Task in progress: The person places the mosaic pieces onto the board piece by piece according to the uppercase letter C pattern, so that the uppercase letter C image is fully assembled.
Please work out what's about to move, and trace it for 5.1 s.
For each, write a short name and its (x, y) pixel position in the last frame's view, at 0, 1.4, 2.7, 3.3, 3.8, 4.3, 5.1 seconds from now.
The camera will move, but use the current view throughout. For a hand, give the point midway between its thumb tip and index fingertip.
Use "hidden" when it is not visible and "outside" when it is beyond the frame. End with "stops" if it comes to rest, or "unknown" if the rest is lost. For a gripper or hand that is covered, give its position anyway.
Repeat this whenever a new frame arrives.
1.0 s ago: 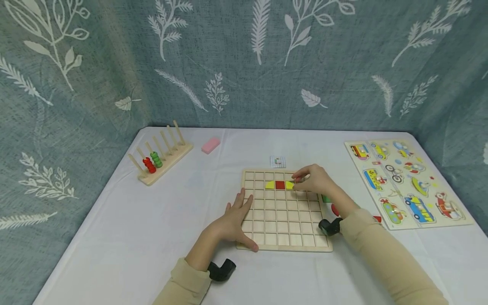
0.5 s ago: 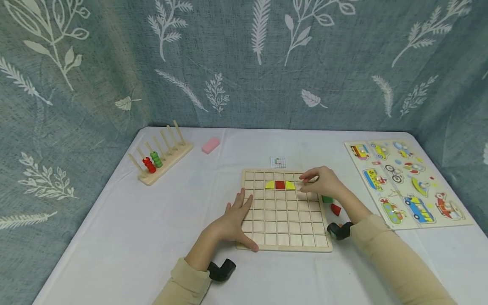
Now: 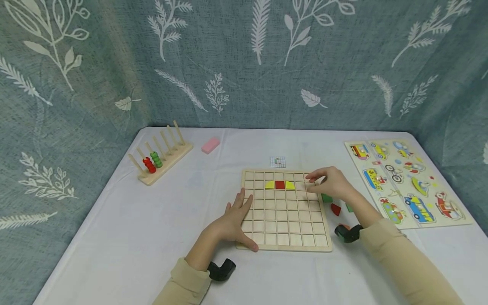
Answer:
right hand: (295, 183) (313, 189) (315, 196) (316, 197) (316, 197) (316, 195) (308, 194)

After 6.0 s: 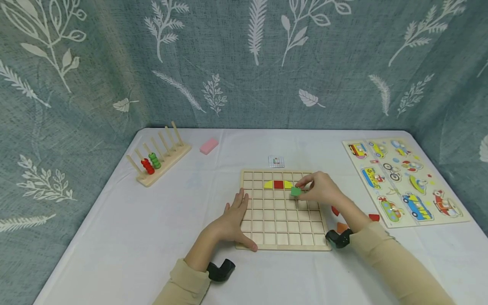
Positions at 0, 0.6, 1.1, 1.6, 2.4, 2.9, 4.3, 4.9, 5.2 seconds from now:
green square mosaic tile: (296, 191) (284, 191) (275, 191) (269, 193) stops
right hand: (286, 192) (274, 191) (265, 191) (260, 192) (260, 193) (258, 193) (263, 190) (274, 189) (280, 189)

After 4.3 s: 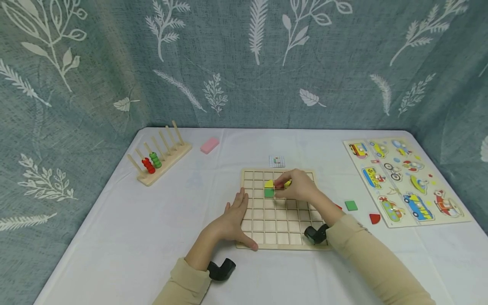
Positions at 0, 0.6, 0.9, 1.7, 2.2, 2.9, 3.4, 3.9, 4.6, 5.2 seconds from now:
right hand: (264, 189) (275, 189) (281, 188) (305, 189) (314, 192) (324, 196) (329, 199) (334, 202) stops

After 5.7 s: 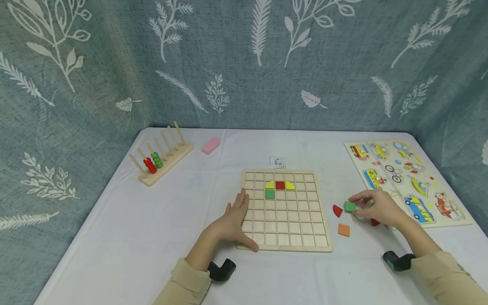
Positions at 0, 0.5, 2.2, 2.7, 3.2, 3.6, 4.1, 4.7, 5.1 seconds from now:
green square mosaic tile: (349, 206) (346, 205) (318, 201) (308, 199) (299, 199) (292, 199) (284, 202) (276, 199) (272, 201)
right hand: (337, 204) (334, 204) (308, 201) (297, 199) (288, 199) (282, 199) (274, 201) (265, 199) (261, 201)

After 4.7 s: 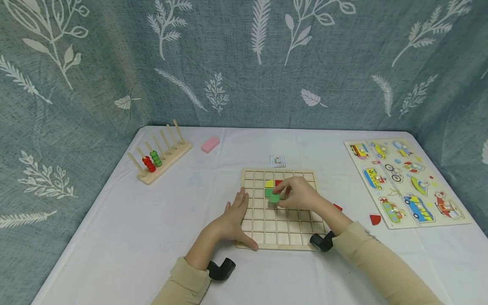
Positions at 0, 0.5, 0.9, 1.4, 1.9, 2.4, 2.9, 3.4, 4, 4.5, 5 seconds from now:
right hand: (265, 198) (260, 200) (261, 202) (259, 203) (260, 201) (267, 198) (277, 196) (284, 195) (296, 197) (305, 201) (313, 203)

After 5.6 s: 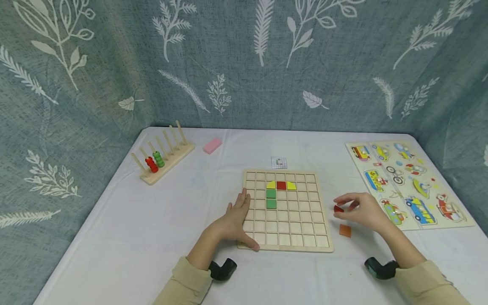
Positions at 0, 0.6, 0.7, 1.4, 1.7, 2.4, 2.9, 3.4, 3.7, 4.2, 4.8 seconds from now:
red quarter-circle mosaic tile: (339, 209) (338, 209) (339, 210) (339, 210) (339, 210) (339, 210) (337, 208) (332, 208) (328, 209) (319, 210) (304, 213)
right hand: (321, 207) (324, 208) (324, 208) (324, 211) (325, 212) (325, 212) (324, 210) (320, 210) (316, 210) (307, 211) (294, 214)

